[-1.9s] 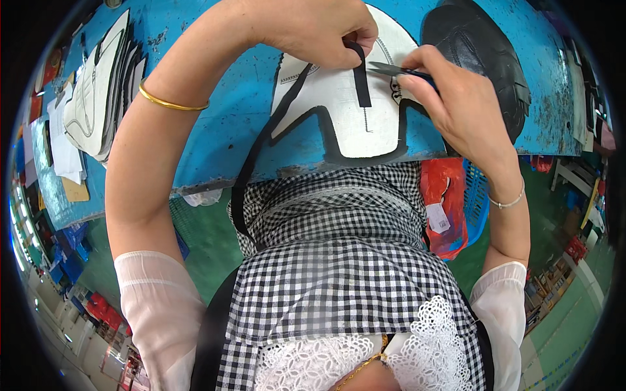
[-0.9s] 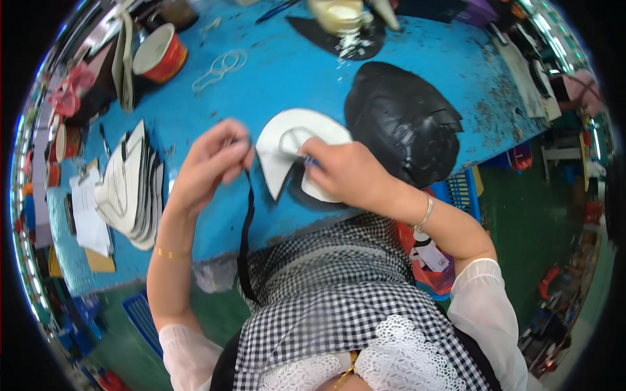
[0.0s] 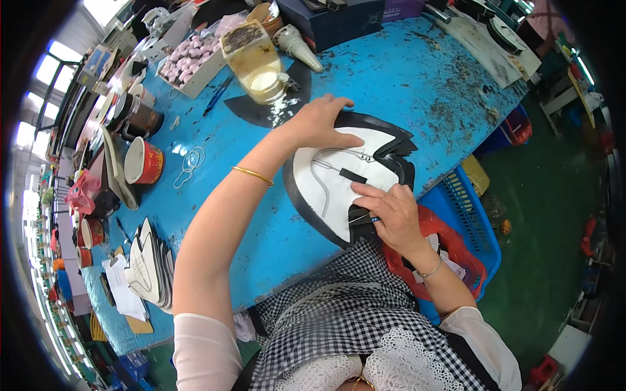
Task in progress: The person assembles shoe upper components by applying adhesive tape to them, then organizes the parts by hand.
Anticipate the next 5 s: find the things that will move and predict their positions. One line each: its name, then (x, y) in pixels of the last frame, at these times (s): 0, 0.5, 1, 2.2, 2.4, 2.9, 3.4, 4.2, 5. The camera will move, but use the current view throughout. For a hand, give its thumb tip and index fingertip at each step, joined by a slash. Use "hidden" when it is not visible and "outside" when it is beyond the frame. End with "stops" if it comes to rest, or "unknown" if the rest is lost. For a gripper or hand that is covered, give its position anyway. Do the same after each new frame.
blue thread snips: (368, 218) (373, 217) (369, 159) stops
single white shoe upper: (340, 176) (329, 213) (289, 242) (279, 255) (283, 265) (262, 279) (260, 291) (278, 289) (276, 261)
stack of black-faced shoe uppers: (347, 178) (327, 208) (290, 242) (278, 259) (283, 267) (262, 276) (261, 285) (279, 279) (275, 262)
left hand: (358, 144)/(345, 110) (316, 204)/(315, 180) (255, 252)/(260, 219) (257, 284)/(264, 259) (229, 295)/(257, 267) (224, 314)/(223, 264) (221, 321)/(223, 274) (244, 312)/(248, 268) (256, 290)/(239, 249)
right hand: (374, 211)/(361, 203) (374, 210)/(365, 199) (379, 189)/(374, 166) (315, 229)/(301, 217) (341, 219)/(311, 210) (333, 265)/(335, 259) (334, 259)/(331, 260) (327, 198)/(294, 195) (324, 190)/(295, 183)

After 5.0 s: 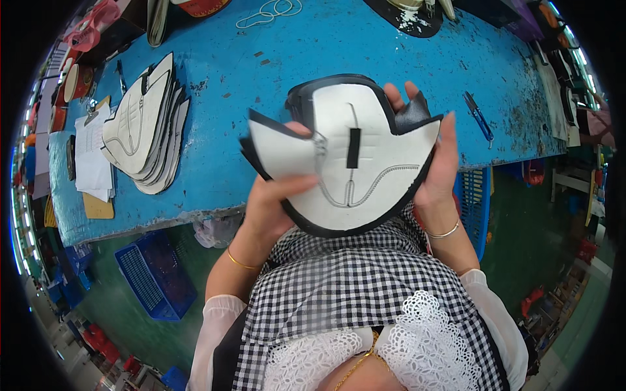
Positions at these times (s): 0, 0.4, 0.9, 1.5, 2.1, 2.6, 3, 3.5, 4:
single white shoe upper: (352, 158) (297, 174) (325, 184) (339, 161) (287, 181) (298, 183) (311, 184) (330, 174) (338, 184)
stack of black-faced shoe uppers: (350, 158) (307, 165) (333, 175) (339, 163) (298, 175) (307, 178) (316, 179) (330, 172) (338, 182)
left hand: (311, 186)/(303, 126) (255, 193)/(250, 144) (275, 208)/(281, 146) (303, 186)/(287, 142) (251, 195)/(252, 145) (256, 199)/(262, 146) (255, 204)/(269, 147) (280, 185)/(280, 148) (280, 213)/(291, 158)
right hand: (449, 113)/(403, 89) (410, 158)/(407, 151) (420, 122)/(407, 110) (400, 144)/(386, 106) (393, 157)/(392, 152) (404, 132)/(391, 131) (406, 113)/(381, 94) (405, 159)/(386, 107) (417, 151)/(387, 117)

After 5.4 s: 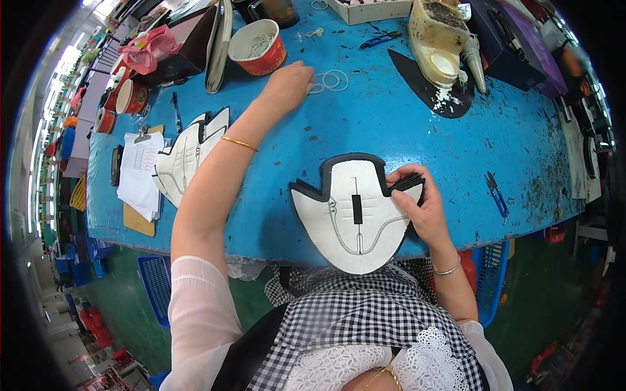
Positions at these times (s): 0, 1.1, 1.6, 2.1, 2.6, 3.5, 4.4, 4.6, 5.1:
single white shoe upper: (357, 215) (362, 214) (362, 214) (352, 213) (401, 285) (470, 311) (447, 289) hidden hidden
stack of black-faced shoe uppers: (357, 212) (362, 214) (362, 214) (355, 214) (406, 270) (476, 302) (447, 291) hidden hidden
white rubber band: (319, 84) (356, 229) (341, 184) (344, 200) (428, 247) hidden hidden hidden hidden
left hand: (306, 85)/(307, 79) (344, 189)/(376, 168) (353, 168)/(331, 115) (347, 200)/(343, 172) (380, 274)/(406, 255) (437, 273)/(447, 260) (410, 287)/(426, 267) (324, 277)/(331, 254) (157, 197)/(167, 188)
right hand: (394, 195)/(398, 173) (352, 277)/(360, 269) (347, 230)/(344, 223) (345, 236)/(343, 227) (487, 250)/(476, 249) (477, 316)/(486, 305) (466, 277)/(463, 276) (412, 260)/(408, 259) (223, 159)/(234, 160)

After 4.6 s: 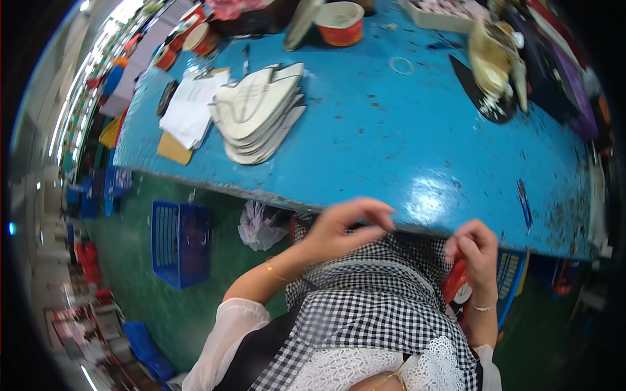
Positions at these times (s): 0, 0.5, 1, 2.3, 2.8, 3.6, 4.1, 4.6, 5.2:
stack of white shoe uppers: (258, 112) (258, 112) (266, 111) (262, 106) (285, 86) (363, 208) (414, 188) (448, 165) (445, 165)
left hand: (374, 236)/(388, 212) (215, 125)/(224, 125) (231, 112)/(234, 123) (244, 119)/(237, 104) (274, 136)/(269, 108) (341, 187)/(357, 146) (346, 154)/(370, 160) (421, 145)/(414, 103) (316, 233)/(315, 231)
right hand: (459, 239)/(456, 238) (304, 100)/(307, 112) (302, 102)/(310, 106) (291, 105)/(306, 94) (327, 110)/(347, 56) (454, 159)/(395, 133) (462, 187)/(459, 162) (463, 227)/(466, 210) (377, 227)/(388, 215)

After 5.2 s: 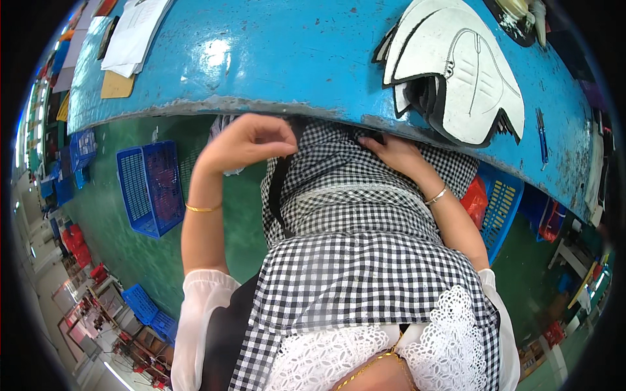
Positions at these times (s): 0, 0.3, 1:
left hand: (290, 149)/(288, 147) (299, 137)/(278, 110) (300, 165)/(283, 145)
right hand: (364, 140)/(375, 125) (362, 161)/(361, 159) (396, 201)/(376, 186)

